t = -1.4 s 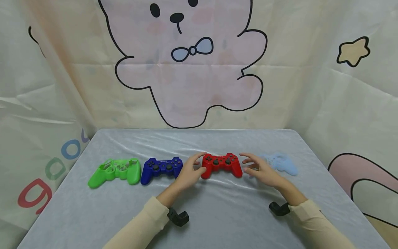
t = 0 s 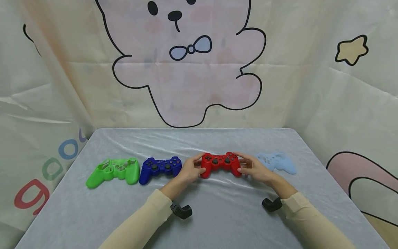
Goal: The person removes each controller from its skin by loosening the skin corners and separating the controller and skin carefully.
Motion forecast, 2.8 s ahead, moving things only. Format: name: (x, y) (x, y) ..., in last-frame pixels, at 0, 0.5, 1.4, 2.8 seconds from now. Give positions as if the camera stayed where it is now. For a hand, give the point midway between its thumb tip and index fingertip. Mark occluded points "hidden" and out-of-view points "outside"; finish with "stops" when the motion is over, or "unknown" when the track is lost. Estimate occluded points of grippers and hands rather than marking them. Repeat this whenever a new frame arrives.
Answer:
red game controller: (221, 163) (226, 161) (233, 163) (232, 163)
left hand: (208, 162) (213, 161) (220, 162) (220, 163)
right hand: (238, 162) (243, 161) (250, 162) (248, 162)

